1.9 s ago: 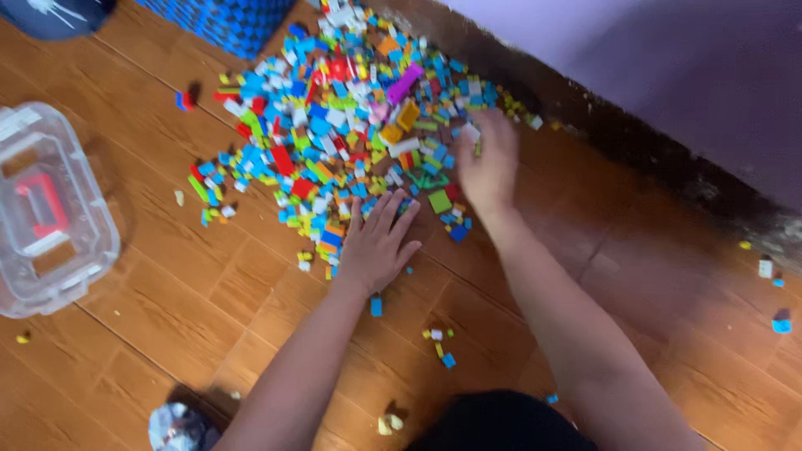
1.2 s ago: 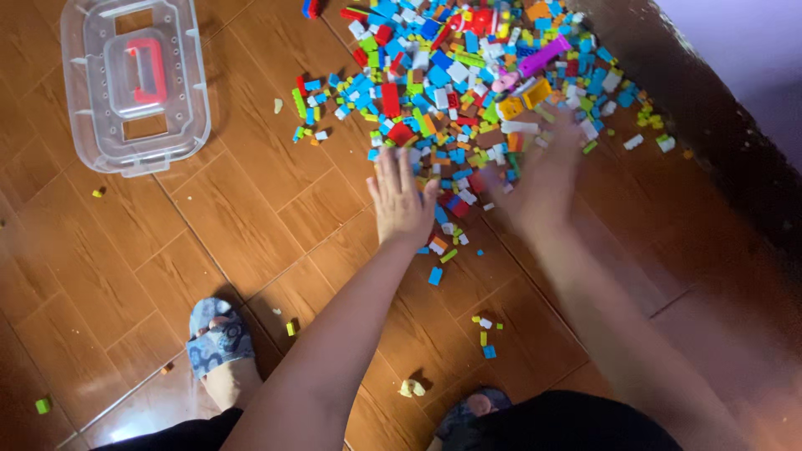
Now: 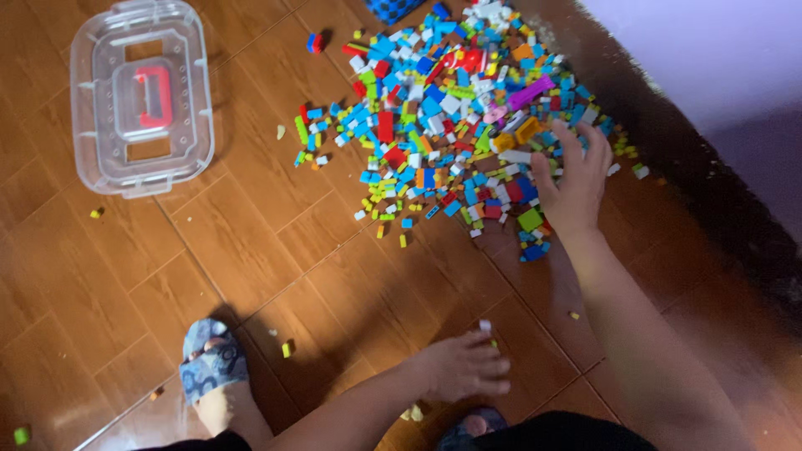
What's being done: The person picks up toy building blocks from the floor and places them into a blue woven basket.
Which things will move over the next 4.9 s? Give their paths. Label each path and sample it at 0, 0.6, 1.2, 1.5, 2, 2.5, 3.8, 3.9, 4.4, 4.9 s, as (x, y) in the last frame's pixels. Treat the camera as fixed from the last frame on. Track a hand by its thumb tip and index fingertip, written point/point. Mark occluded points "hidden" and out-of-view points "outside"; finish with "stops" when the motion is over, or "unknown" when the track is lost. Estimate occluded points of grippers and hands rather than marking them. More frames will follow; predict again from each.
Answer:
pile of colorful toy blocks: (457, 125) (526, 127) outside outside (387, 4) (377, 16) (347, 50) (359, 30) stops
handful of toy blocks: hidden hidden hidden hidden hidden hidden (432, 100) (432, 99) outside outside
pink and magenta toy figure: (524, 96) (524, 96) (524, 96) (524, 96) (524, 96) (476, 84) (419, 124) stops
left hand: (478, 389)/(503, 384) (437, 196)/(442, 183) (346, 13)/outside (382, 67)/(363, 22) (392, 61)/(366, 38) (415, 75)/(395, 59) (415, 81)/(427, 74) (412, 78)/(424, 74) outside outside
right hand: (532, 157)/(553, 126) (533, 146)/(556, 108) (473, 11)/outside (444, 68)/(482, 14) (551, 124)/(584, 121) (479, 99)/(520, 86) (431, 95)/(443, 95) (433, 96)/(443, 95) outside outside

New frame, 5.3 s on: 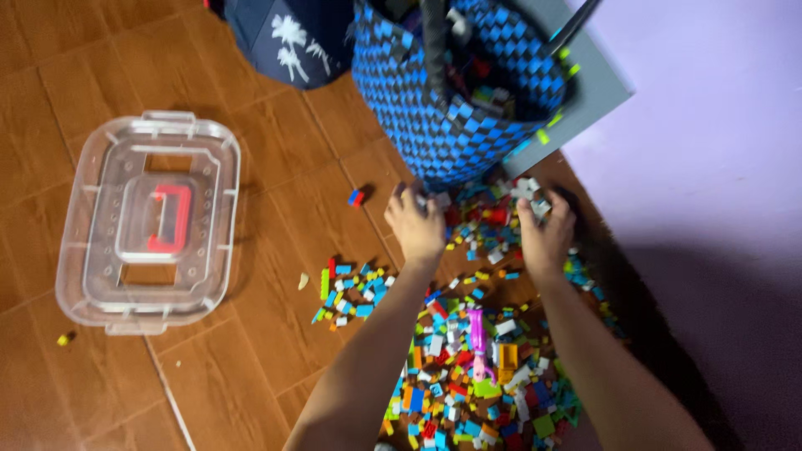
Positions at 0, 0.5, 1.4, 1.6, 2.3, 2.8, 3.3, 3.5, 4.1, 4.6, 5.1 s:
pile of colorful toy blocks: (474, 332) (471, 332) (468, 328) (469, 328) (463, 333) (463, 333) (463, 333) (463, 333) (452, 317) (451, 295) (448, 290)
handful of toy blocks: (482, 213) (473, 215) (459, 218) (458, 217) (526, 128) (504, 48) hidden hidden hidden hidden hidden
pink and magenta toy figure: (477, 338) (477, 338) (477, 338) (477, 338) (477, 338) (477, 338) (477, 338) (477, 338) (477, 338) (431, 310) (432, 315)
red toy figure: (493, 215) (471, 211) hidden hidden hidden hidden (482, 84) stops
left hand: (431, 196)/(419, 182) (455, 202)/(435, 191) (441, 213)/(437, 207) (438, 214)/(436, 208) (516, 128)/(510, 107) outside (432, 216)/(430, 194) (385, 268)/(376, 245) (400, 278)/(371, 248) (424, 253)/(400, 226) (395, 241)/(373, 223)
right hand: (521, 202)/(549, 193) (475, 209)/(504, 189) (446, 213)/(468, 197) (446, 215)/(466, 200) (519, 124)/(531, 115) (494, 33)/(503, 41) (493, 215)/(500, 199) (515, 260)/(525, 239) (503, 334)/(546, 318) (465, 263)/(503, 240) (515, 230)/(551, 213)

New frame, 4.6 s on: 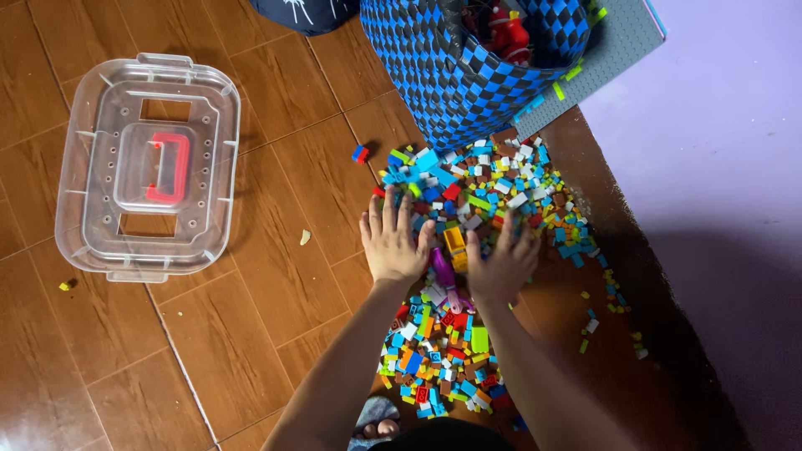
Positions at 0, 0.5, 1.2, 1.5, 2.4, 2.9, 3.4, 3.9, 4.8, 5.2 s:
pile of colorful toy blocks: (461, 263) (458, 257) (456, 269) (457, 275) (454, 303) (457, 301) (486, 298) (486, 298) (471, 285) (475, 273)
handful of toy blocks: hidden hidden hidden (451, 194) (452, 195) (446, 195) outside (561, 4) hidden hidden
handful of toy blocks: hidden hidden hidden hidden hidden hidden hidden hidden (458, 256) (464, 232)
pink and magenta toy figure: (446, 276) (489, 327) stops
left hand: (430, 222)/(405, 192) (399, 208)/(376, 189) (414, 177)/(380, 148) (429, 161)/(408, 135) (446, 192)/(431, 173) (439, 190)/(434, 180) outside outside (469, 283)/(426, 232) (462, 241)/(448, 220)
right hand: (470, 234)/(511, 211) (524, 200)/(561, 184) (480, 203)/(527, 176) (462, 201)/(504, 173) (455, 190)/(470, 175) (453, 181)/(460, 183) outside outside (467, 260)/(496, 226) (465, 233)/(477, 215)

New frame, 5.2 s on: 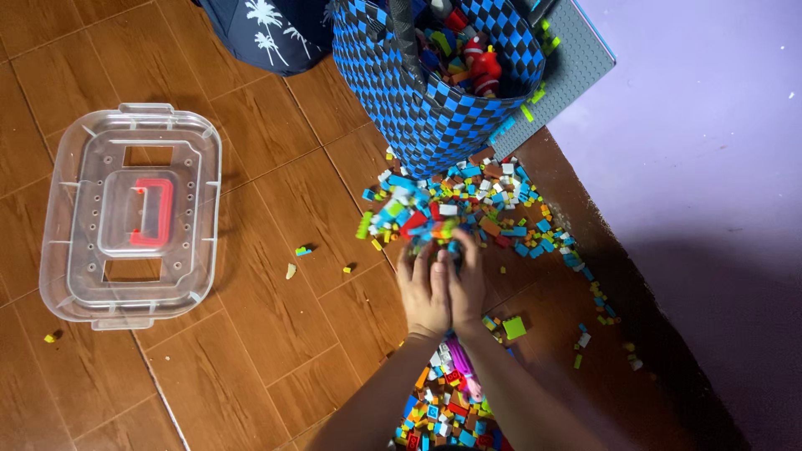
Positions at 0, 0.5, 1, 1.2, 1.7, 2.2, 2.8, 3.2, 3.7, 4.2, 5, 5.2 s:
pile of colorful toy blocks: (454, 294) (454, 290) (446, 293) (446, 293) (446, 293) (447, 287) (450, 305) (458, 326) stops
handful of toy blocks: (441, 254) (435, 257) (499, 112) (487, 19) (468, 60) hidden hidden hidden hidden hidden hidden hidden
handful of toy blocks: hidden hidden hidden hidden hidden (428, 218) (439, 213) (436, 231) (436, 234) outside (484, 18) hidden
left hand: (440, 264)/(427, 244) (419, 245)/(431, 235) (483, 108)/(503, 86) outside (452, 78)/(451, 56) (358, 218)/(322, 185) (437, 210)/(418, 196) (421, 217)/(428, 207) (423, 218)/(442, 210) outside outside (493, 61)/(486, 23)
right hand: (444, 255)/(455, 237) (441, 238)/(438, 234) (529, 100)/(512, 86) outside (588, 88)/(594, 78) (457, 209)/(486, 172) (437, 213)/(457, 185) (432, 211)/(435, 203) (427, 216)/(427, 210) outside outside (546, 61)/(551, 42)

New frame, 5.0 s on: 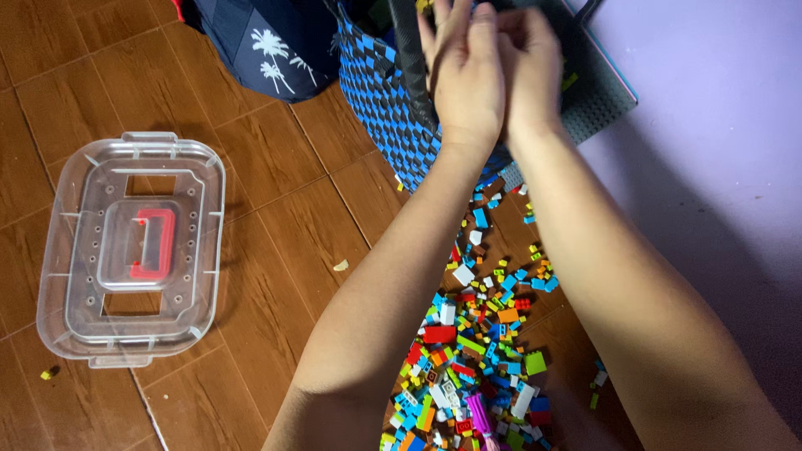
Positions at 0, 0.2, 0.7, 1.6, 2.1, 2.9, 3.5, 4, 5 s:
pile of colorful toy blocks: (474, 351) (474, 351) (474, 351) (464, 356) (458, 317) (453, 266) (457, 266) (458, 275) (475, 293)
handful of toy blocks: hidden hidden hidden hidden hidden (456, 295) (456, 283) (461, 291) (489, 74)
pink and magenta toy figure: (481, 418) (481, 418) (481, 418) (481, 418) (470, 379) (459, 295) (466, 325) (477, 325) (518, 106)
left hand: (487, 15)/outside (508, 112)/(501, 73) (444, 306)/(416, 260) outside outside/(435, 394) (424, 305)/(369, 265) (448, 280)/(423, 262) (439, 274)/(443, 258) (459, 48)/(480, 40)
right hand: (490, 26)/(491, 29) (564, 107)/(569, 88) (460, 295)/(488, 248) outside/(531, 443) (472, 442)/(504, 375) (480, 299)/(528, 257) (452, 280)/(470, 255) (468, 267)/(459, 257) (507, 28)/(488, 39)

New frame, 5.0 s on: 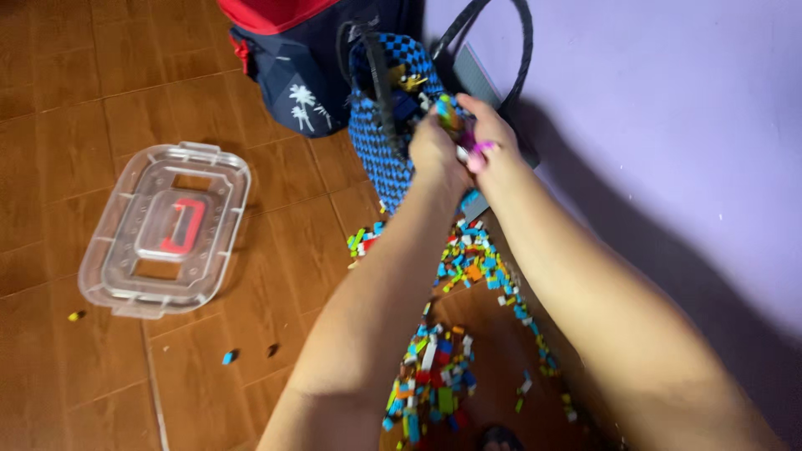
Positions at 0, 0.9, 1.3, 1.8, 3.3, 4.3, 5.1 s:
handful of toy blocks: (456, 129) (440, 123) (440, 123) (440, 123) (440, 123) hidden hidden
handful of toy blocks: hidden (457, 220) (433, 242) (438, 254) (445, 233) (446, 106) (455, 130)
pink and magenta toy figure: (475, 153) (441, 107) stops
left hand: (434, 110)/(450, 107) (407, 183)/(415, 171) (398, 220)/(383, 208) (423, 239)/(409, 229) (426, 204)/(438, 205) (431, 74)/(424, 59) (429, 259)/(415, 237)
right hand: (466, 100)/(455, 106) (517, 163)/(519, 159) (462, 241)/(475, 220) (440, 249)/(452, 226) (454, 213)/(451, 213) (444, 85)/(439, 87) (439, 264)/(435, 238)

